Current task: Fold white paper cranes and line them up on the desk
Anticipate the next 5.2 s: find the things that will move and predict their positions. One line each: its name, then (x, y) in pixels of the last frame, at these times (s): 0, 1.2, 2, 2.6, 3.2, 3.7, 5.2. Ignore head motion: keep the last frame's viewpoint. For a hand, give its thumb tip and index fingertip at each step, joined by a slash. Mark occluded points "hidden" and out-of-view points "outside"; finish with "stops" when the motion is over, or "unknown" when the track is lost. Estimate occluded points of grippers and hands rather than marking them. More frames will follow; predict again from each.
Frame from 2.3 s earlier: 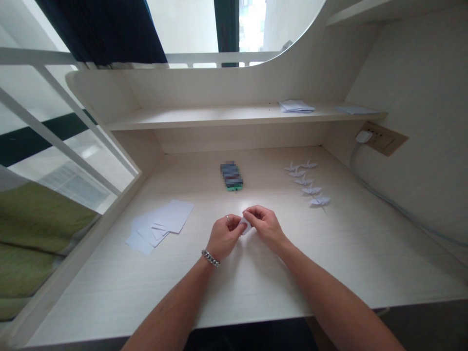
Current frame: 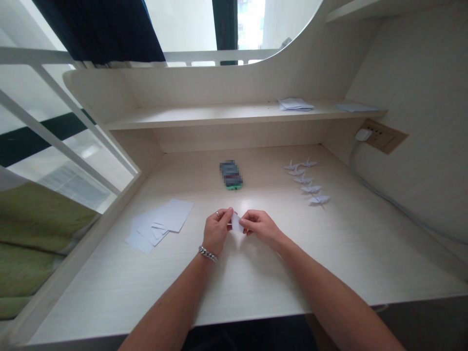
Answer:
left hand: (234, 209)/(236, 215) (237, 213)/(236, 209) (239, 215)/(238, 214) (238, 212)/(235, 214) (238, 214)/(233, 212) (239, 214)/(234, 212) (244, 218)/(239, 212)
right hand: (238, 221)/(243, 226) (241, 217)/(240, 212) (240, 225)/(242, 221) (241, 224)/(240, 221) (238, 223)/(246, 218) (236, 221)/(242, 227) (241, 214)/(244, 218)

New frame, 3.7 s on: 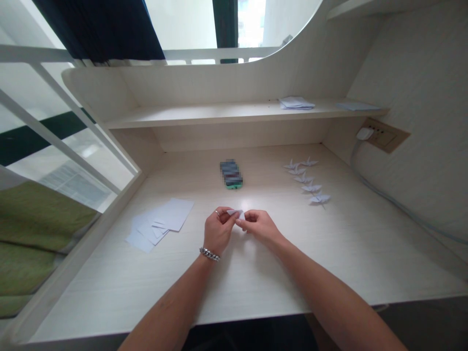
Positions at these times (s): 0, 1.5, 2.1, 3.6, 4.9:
right hand: (236, 220)/(242, 226) (241, 213)/(244, 217) (241, 213)/(246, 220) (243, 214)/(244, 217) (240, 216)/(240, 215)

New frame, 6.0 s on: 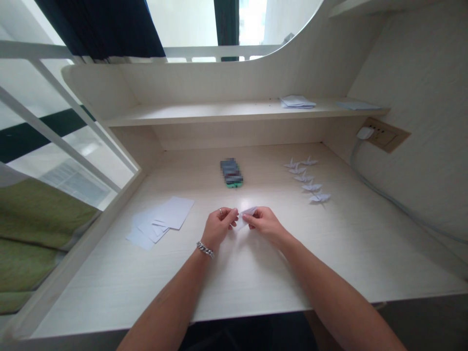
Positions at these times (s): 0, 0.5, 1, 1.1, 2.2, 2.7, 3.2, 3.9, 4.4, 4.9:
left hand: (239, 211)/(237, 216) (240, 213)/(239, 218) (243, 215)/(240, 221) (243, 215)/(240, 222) (232, 204)/(234, 212) (235, 208)/(233, 210) (242, 213)/(238, 212) (242, 216)/(239, 212) stops
right hand: (241, 215)/(246, 222) (244, 210)/(245, 208) (244, 208)/(246, 216) (243, 209)/(246, 216) (242, 212)/(245, 216) (251, 201)/(250, 206) (243, 212)/(244, 209) (242, 216)/(241, 211) stops

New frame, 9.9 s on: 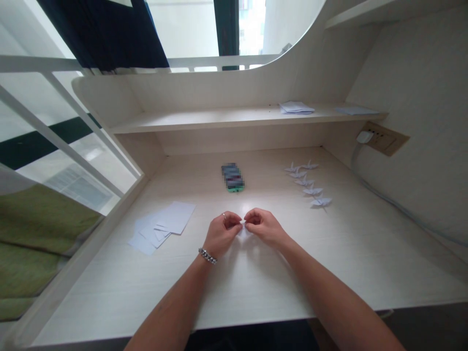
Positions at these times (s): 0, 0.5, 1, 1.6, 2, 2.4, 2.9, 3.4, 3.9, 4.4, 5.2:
partly folded white paper: (244, 228) (243, 230) (245, 230) (243, 229) (244, 229) (246, 228) (240, 219) (241, 221) (241, 225) (241, 227) (242, 230)

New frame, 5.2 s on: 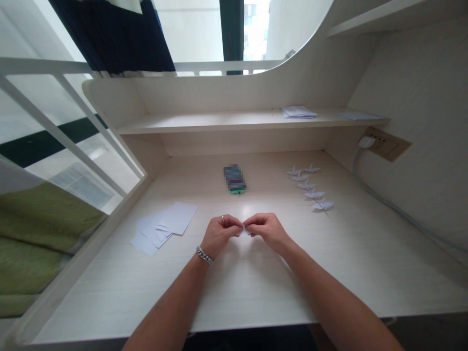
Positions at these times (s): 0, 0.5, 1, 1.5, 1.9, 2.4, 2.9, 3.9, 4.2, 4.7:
left hand: (242, 229)/(242, 227) (244, 228)/(243, 226) (242, 224)/(240, 218) stops

